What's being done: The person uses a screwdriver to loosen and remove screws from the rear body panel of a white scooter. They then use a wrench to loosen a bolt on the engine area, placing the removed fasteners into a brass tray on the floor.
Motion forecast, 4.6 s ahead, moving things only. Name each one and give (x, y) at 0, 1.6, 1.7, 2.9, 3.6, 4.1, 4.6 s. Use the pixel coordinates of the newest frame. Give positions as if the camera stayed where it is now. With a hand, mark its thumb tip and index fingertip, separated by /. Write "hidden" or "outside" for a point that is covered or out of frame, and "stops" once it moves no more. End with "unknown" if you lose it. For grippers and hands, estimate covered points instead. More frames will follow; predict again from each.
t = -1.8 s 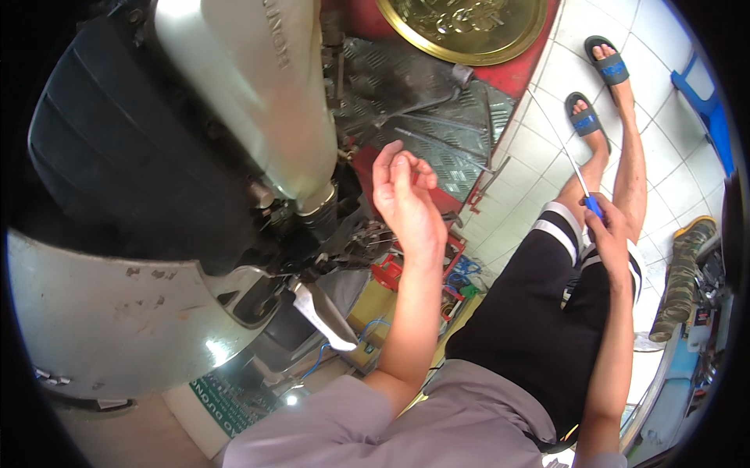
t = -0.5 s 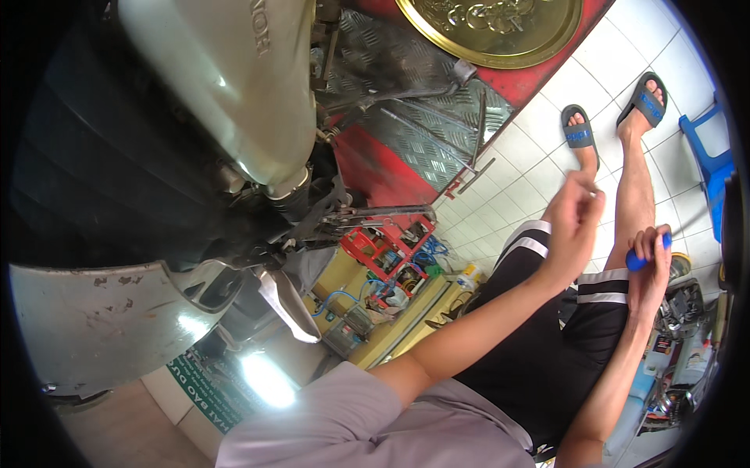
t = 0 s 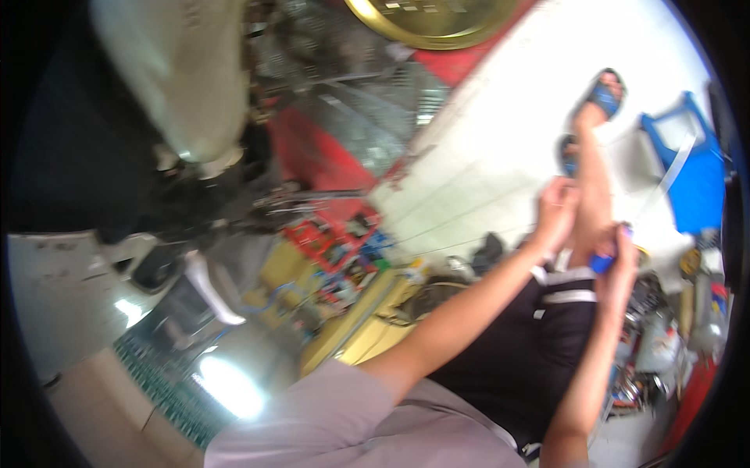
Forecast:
blue-handled screwdriver: (639, 220) (603, 128) (603, 127) (569, 119) hidden hidden hidden
blue plastic stool: (687, 170) (687, 170) (687, 170) (659, 114) hidden hidden hidden
left hand: (574, 189)/(576, 187) (688, 170)/(687, 160) (693, 169)/(692, 160) (655, 121)/(653, 125) unknown
right hand: (621, 228)/(615, 237) (627, 142)/(629, 132) (625, 138)/(627, 127) (592, 107)/(586, 95) unknown

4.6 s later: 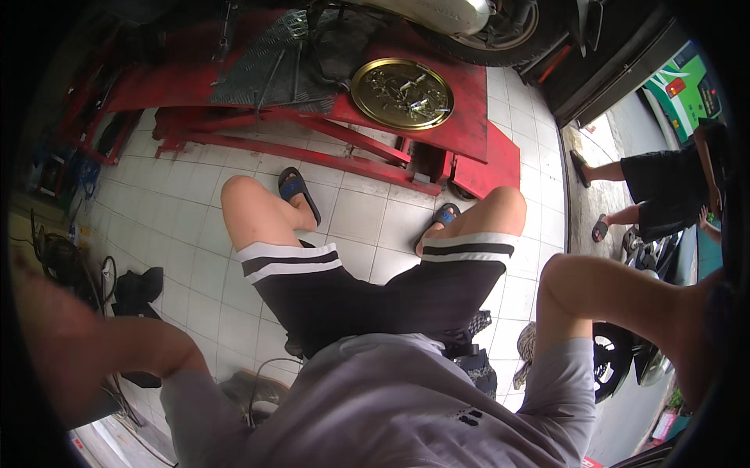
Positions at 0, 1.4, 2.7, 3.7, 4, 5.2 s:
blue-handled screwdriver: hidden (414, 87) (462, 84) (470, 110) (471, 112) (455, 99)

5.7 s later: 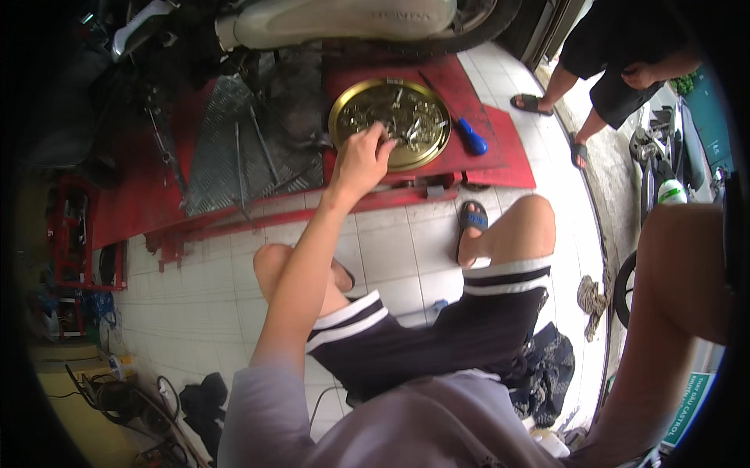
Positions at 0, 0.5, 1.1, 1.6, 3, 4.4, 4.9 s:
steel T-handle socket wrench: (240, 167) (240, 167) (240, 167) (240, 167) (310, 159) (411, 150) (453, 141)
silver bolt: (388, 133) (339, 148) (355, 154) (381, 142) (425, 104) (468, 87) (425, 56)
left hand: (391, 140)/(384, 138) (344, 150)/(344, 143) (358, 159)/(355, 149) (379, 159)/(380, 152) (305, 179)/(299, 200) (395, 168)/(384, 187) (469, 167)/(481, 184)

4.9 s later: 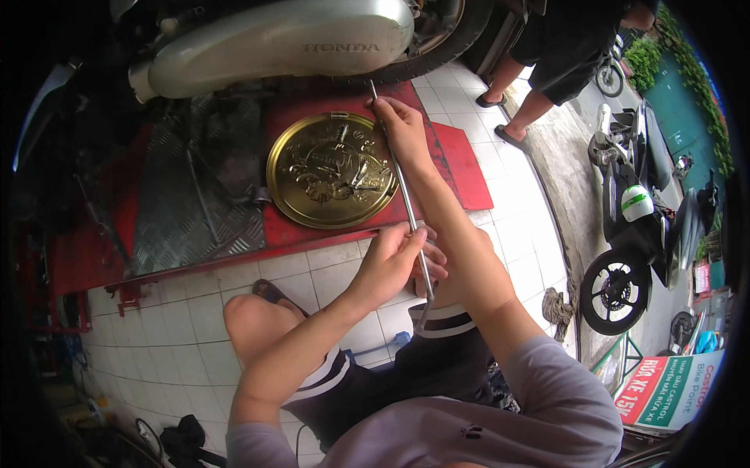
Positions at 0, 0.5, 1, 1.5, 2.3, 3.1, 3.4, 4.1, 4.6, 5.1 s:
steel T-handle socket wrench: (405, 197) (421, 196) (380, 199) (362, 184) (357, 180) (342, 183) (302, 186) (282, 210) (306, 202) (302, 202)
silver bolt: (374, 89) (357, 98) (316, 112) (292, 88) hidden hidden hidden hidden hidden hidden
left hand: (423, 227)/(437, 243) (318, 142)/(322, 138) (251, 99)/(269, 88) (267, 100)/(278, 90) (261, 100)/(276, 88) (279, 136)/(286, 149) (367, 288)/(347, 274) (297, 277)/(260, 259) (342, 295)/(281, 265) (382, 315)/(340, 270)
right hand: (380, 100)/(368, 107) (372, 109)/(360, 115) (334, 123)/(322, 131) (309, 96)/(307, 109) (305, 84)/(295, 93) (300, 75)/(301, 86) (296, 73)/(297, 89) (311, 193)/(304, 212) (305, 184)/(303, 204) (301, 176)/(292, 190)

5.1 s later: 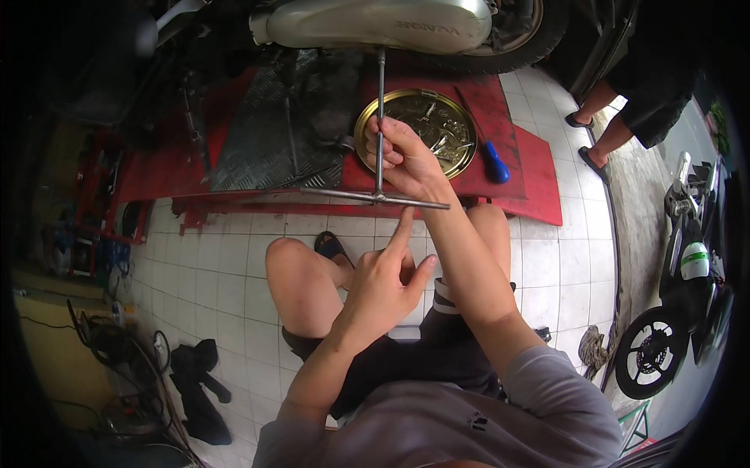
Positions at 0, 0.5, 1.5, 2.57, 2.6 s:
steel T-handle socket wrench: (381, 129) (380, 129) (387, 130) (365, 129) (369, 126)
left hand: (424, 256)/(399, 204) (397, 226)/(348, 187) (386, 219)/(336, 182) (388, 235)/(368, 199) (382, 239)/(362, 205)
right hand: (385, 121)/(376, 131) (386, 116)/(378, 125) (393, 103)/(383, 114) (362, 143)/(359, 156) (365, 140)/(361, 154)

